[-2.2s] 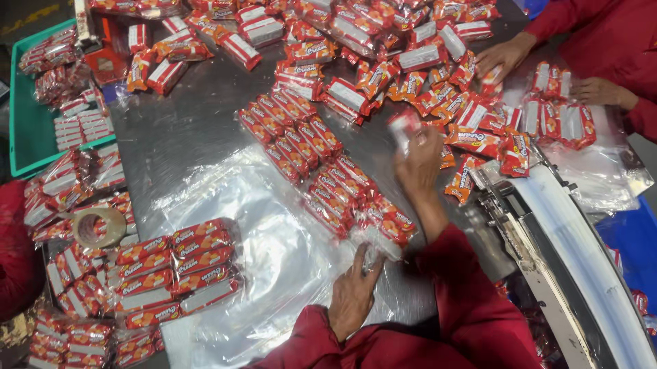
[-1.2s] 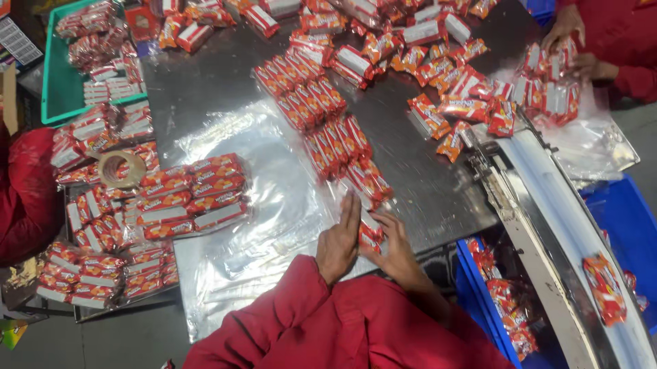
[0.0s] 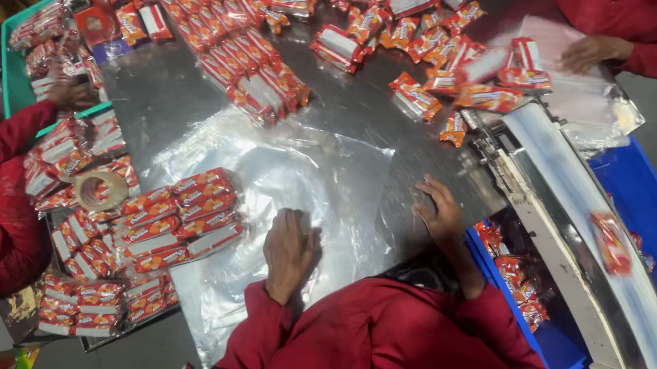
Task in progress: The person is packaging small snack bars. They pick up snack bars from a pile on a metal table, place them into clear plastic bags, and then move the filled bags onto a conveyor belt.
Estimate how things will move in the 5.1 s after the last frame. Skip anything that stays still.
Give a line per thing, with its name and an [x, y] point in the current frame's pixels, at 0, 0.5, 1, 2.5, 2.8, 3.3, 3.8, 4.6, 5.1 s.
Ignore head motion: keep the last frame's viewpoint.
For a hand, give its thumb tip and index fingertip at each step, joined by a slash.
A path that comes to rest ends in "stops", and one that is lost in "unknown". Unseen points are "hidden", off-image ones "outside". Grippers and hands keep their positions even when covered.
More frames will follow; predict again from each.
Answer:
clear plastic bag: [328, 195] [355, 199] [375, 194] [373, 207] [366, 208] [385, 215] [420, 204] [432, 201] [407, 187]
bunch of red snack bars: hidden hidden outside [440, 211] [380, 207] [364, 213] [361, 149] stops
bunch of red snack bars: hidden hidden hidden hidden hidden hidden [656, 301] [429, 231] [366, 178]
left hand: [313, 228]/[306, 216] [370, 195]/[370, 187] [371, 240]/[374, 238] [386, 229]/[384, 227] [338, 215]/[341, 215] [390, 269]/[414, 232] [408, 251]/[419, 226] [407, 250]/[421, 213] [409, 252]/[434, 220]
right hand: [408, 208]/[410, 185] [399, 218]/[407, 199] [506, 240]/[508, 227] [438, 233]/[465, 192] [381, 243]/[403, 204] [394, 240]/[402, 214] [516, 240]/[541, 216] [439, 243]/[443, 218] [386, 207]/[398, 185]

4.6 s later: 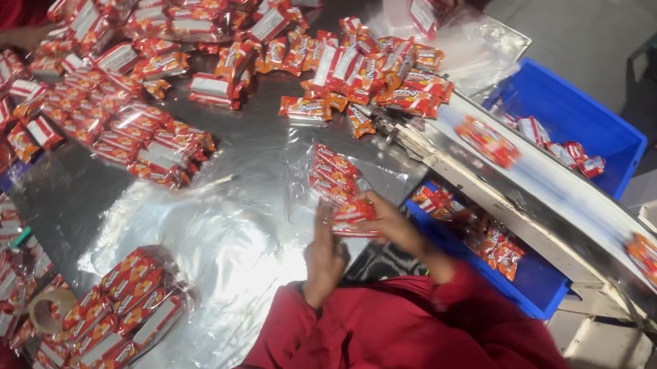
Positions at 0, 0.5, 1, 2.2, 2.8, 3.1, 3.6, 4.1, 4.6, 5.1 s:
clear plastic bag: [341, 190] [316, 187] [325, 180] [302, 183] [260, 174] [257, 168] [278, 183] [235, 163] [240, 159] [240, 159]
clear plastic bag: hidden hidden hidden hidden hidden hidden hidden hidden [318, 188] [336, 185]
bunch of red snack bars: [354, 216] [287, 190] [265, 191] [265, 191] [265, 191] [265, 191] [265, 191] hidden hidden hidden
bunch of red snack bars: hidden hidden [407, 74] [319, 195] [286, 180] [286, 180] [286, 180] hidden hidden hidden
bunch of red snack bars: hidden hidden hidden hidden [289, 131] [280, 87] [332, 211] hidden hidden hidden
bunch of red snack bars: hidden hidden hidden hidden hidden hidden [291, 121] [291, 121] [287, 125] [442, 134]
left hand: [339, 244]/[333, 205] [341, 244]/[347, 207] [331, 245]/[334, 202] [336, 239]/[326, 198] [305, 235]/[302, 215] [307, 237]/[304, 209] [311, 236]/[291, 200] [295, 218]/[283, 178] [343, 222]/[342, 214] [362, 223]/[354, 211]
right hand: [363, 225]/[361, 199] [311, 210]/[312, 186] [404, 102]/[403, 79] [329, 207]/[333, 190] [300, 135]/[290, 118] [281, 113]/[268, 89] [321, 210]/[328, 191] [282, 189]/[279, 180] [304, 129]/[289, 108] [422, 170]/[436, 144]

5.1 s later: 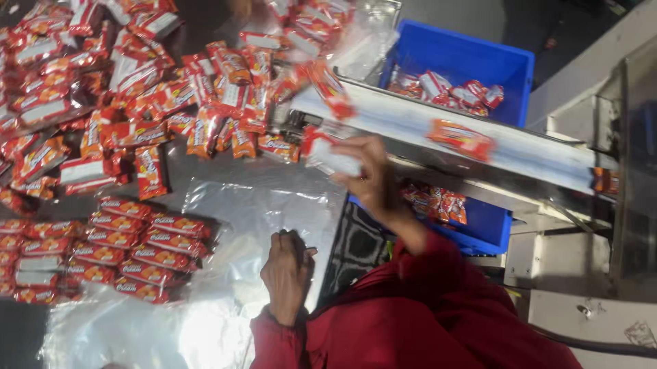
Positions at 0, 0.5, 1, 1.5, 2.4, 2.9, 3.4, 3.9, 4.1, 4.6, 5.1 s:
clear plastic bag: [267, 225] [268, 227] [274, 215] [278, 215] [273, 215] [285, 210] [264, 215] [253, 222] [260, 215] [219, 209] [247, 203]
bunch of red snack bars: [331, 152] [333, 87] [262, 234] [298, 241] [207, 193] stops
bunch of red snack bars: hidden hidden hidden hidden [403, 130] [327, 208] [257, 248] [209, 231] stops
bunch of red snack bars: hidden hidden hidden hidden hidden hidden hidden [459, 143] [366, 119] [399, 89] [322, 222]
left hand: [307, 252]/[295, 243] [291, 249]/[288, 244] [278, 242]/[280, 238] [276, 261]/[254, 228] [290, 247]/[285, 234] [294, 245]/[281, 227] [297, 261]/[284, 226] [295, 269]/[286, 227] [283, 243]/[275, 209] [243, 246]/[226, 207] [287, 243]/[266, 210]
right hand: [337, 182]/[339, 154] [334, 116]/[327, 78] [283, 252]/[266, 204] [302, 241]/[295, 211] [395, 147]/[398, 124] [344, 209]/[329, 185] [300, 247]/[283, 212] [330, 200]/[328, 197] [376, 136]/[368, 107] [393, 111]/[393, 80] [317, 235]/[299, 209]

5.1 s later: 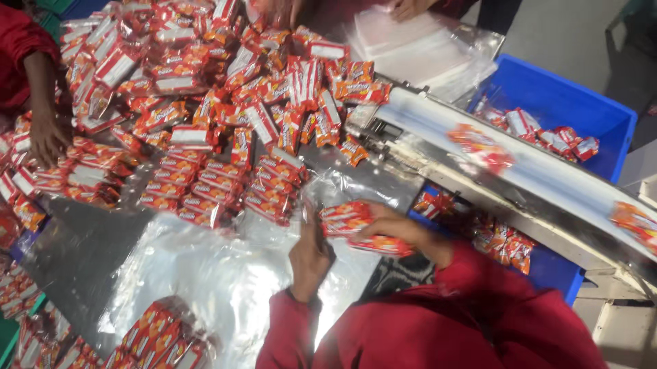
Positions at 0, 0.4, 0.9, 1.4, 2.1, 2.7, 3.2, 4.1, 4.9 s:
clear plastic bag: [298, 195] [295, 204] [288, 196] [286, 200] [286, 205] [290, 193] [257, 212] [122, 218] [122, 218]
clear plastic bag: hidden hidden hidden hidden hidden hidden hidden [279, 232] [305, 218]
bunch of red snack bars: [361, 228] [323, 199] [309, 194] [309, 194] [309, 194] [309, 194] [309, 194] hidden hidden
bunch of red snack bars: hidden [438, 149] [444, 150] [353, 194] [358, 188] [352, 234] [302, 241] hidden hidden
left hand: [326, 240]/[314, 205] [325, 230]/[308, 200] [321, 231]/[306, 213] [319, 230]/[305, 219] [313, 235]/[304, 216] [312, 219]/[303, 205] [308, 258]/[290, 218] [317, 263]/[308, 254] [310, 249]/[314, 246]
right hand: [356, 239]/[343, 211] [338, 205]/[345, 174] [440, 164]/[451, 135] [356, 189]/[346, 184] [349, 203]/[346, 174] [358, 236]/[344, 220] [312, 259]/[302, 230] [346, 212]/[337, 192] [413, 134]/[421, 114]

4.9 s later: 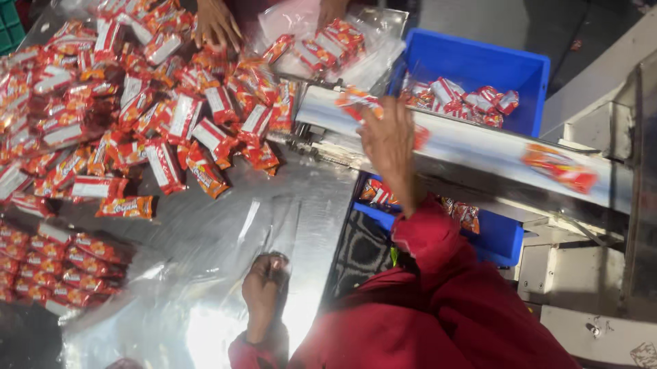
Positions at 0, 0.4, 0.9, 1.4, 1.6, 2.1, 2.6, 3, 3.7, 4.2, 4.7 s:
clear plastic bag: [267, 231] [268, 232] [258, 239] [255, 247] [266, 232] [273, 217] [267, 213] [246, 220] [241, 237] [246, 239] [231, 245]
bunch of red snack bars: [364, 106] [373, 109] [289, 218] [278, 224] [285, 220] [270, 201] [270, 201] [270, 201] [270, 201] hidden hidden
bunch of red snack bars: hidden hidden hidden hidden hidden [421, 128] [343, 138] [284, 234] [254, 255] hidden hidden
left hand: [278, 261]/[282, 257] [283, 258]/[280, 257] [251, 252]/[244, 249] [279, 267]/[260, 236] [296, 266]/[283, 239] [307, 261]/[301, 231] [288, 255]/[275, 228] [276, 255]/[240, 237] [268, 268]/[241, 240] [293, 284]/[287, 248] [273, 263]/[257, 228]
right hand: [356, 126]/[358, 105] [367, 128]/[365, 86] [293, 248]/[278, 216] [290, 251]/[279, 250] [285, 230]/[275, 209] [377, 144]/[380, 105] [342, 160]/[340, 121] [293, 253]/[292, 221] [294, 269]/[271, 248] [301, 270]/[282, 254] [374, 146]/[373, 120]

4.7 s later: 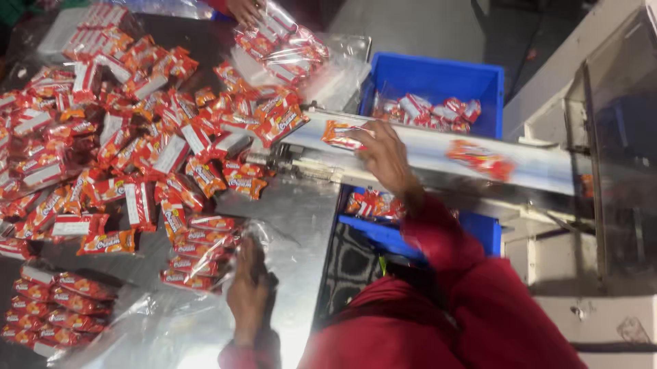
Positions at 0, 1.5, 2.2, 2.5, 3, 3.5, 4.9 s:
clear plastic bag: [221, 254] [255, 244] [273, 217] [277, 222] [274, 220] [264, 227] [17, 303]
bunch of red snack bars: [347, 135] [281, 227] [301, 207] [301, 207] [301, 207] [301, 207] hidden
bunch of red snack bars: hidden hidden [304, 113] [334, 125] [322, 240] [297, 252] hidden
left hand: [266, 269]/[247, 235] [314, 277]/[319, 244] [311, 267]/[311, 234] [311, 264]/[303, 242] [306, 257]/[281, 236] [307, 264]/[283, 230] [240, 330]/[227, 326]
right hand: [360, 146]/[357, 120] [289, 241]/[285, 201] [323, 120]/[309, 100] [339, 140]/[330, 113] [328, 252]/[309, 231] [322, 267]/[299, 238] [244, 152]/[257, 112]

